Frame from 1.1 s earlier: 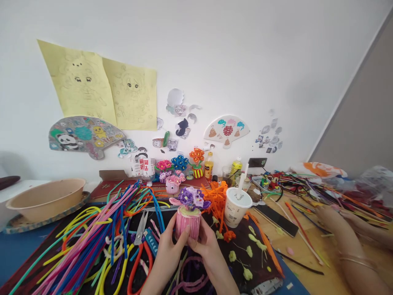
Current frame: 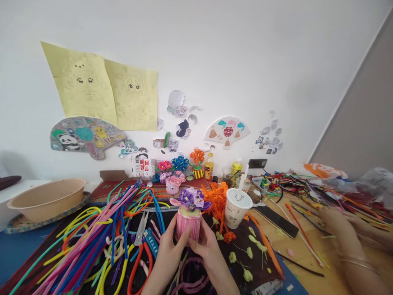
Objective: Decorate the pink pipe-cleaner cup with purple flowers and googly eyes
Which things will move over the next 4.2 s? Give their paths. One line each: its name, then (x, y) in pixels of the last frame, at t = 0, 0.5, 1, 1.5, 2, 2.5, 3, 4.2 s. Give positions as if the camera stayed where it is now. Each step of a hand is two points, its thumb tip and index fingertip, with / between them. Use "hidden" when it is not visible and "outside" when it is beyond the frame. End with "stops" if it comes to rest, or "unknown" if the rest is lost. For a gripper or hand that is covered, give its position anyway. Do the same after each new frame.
pink pipe-cleaner cup with purple flowers: (189, 219) (189, 218) (187, 216) (187, 215) (182, 215) (181, 214) (179, 213) (193, 213)
left hand: (188, 227)/(183, 213) (191, 231)/(184, 211) (193, 237)/(182, 206) (193, 235)/(181, 206) (189, 231)/(172, 209) (188, 230)/(171, 209) (186, 229)/(169, 208) (184, 229)/(179, 219)
right hand: (188, 238)/(193, 213) (188, 234)/(192, 211) (200, 226)/(194, 209) (195, 231)/(197, 208) (193, 228)/(194, 210) (190, 225)/(191, 210) (182, 232)/(189, 211) (194, 230)/(197, 206)

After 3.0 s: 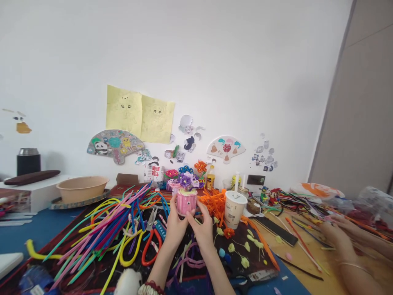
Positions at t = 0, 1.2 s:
pink pipe-cleaner cup with purple flowers: (187, 198) (198, 197)
left hand: (192, 209)/(179, 195) (191, 206)/(187, 201)
right hand: (189, 213)/(195, 199) (199, 207)/(201, 196)

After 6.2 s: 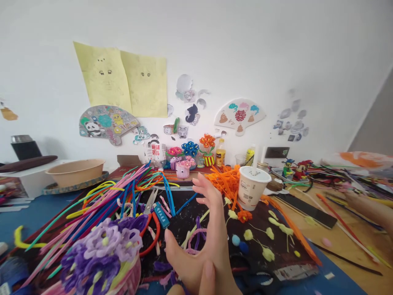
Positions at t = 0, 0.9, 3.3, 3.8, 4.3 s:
pink pipe-cleaner cup with purple flowers: (109, 266) (109, 266) (113, 278) (109, 268) (106, 278)
blue hot glue gun: (12, 275) (12, 275) outside outside outside
left hand: (177, 239)/(181, 224) (217, 216)/(217, 198) outside outside outside
right hand: (178, 210)/(191, 179) (185, 222)/(198, 182) outside/(146, 253) (112, 290)/(143, 247) outside

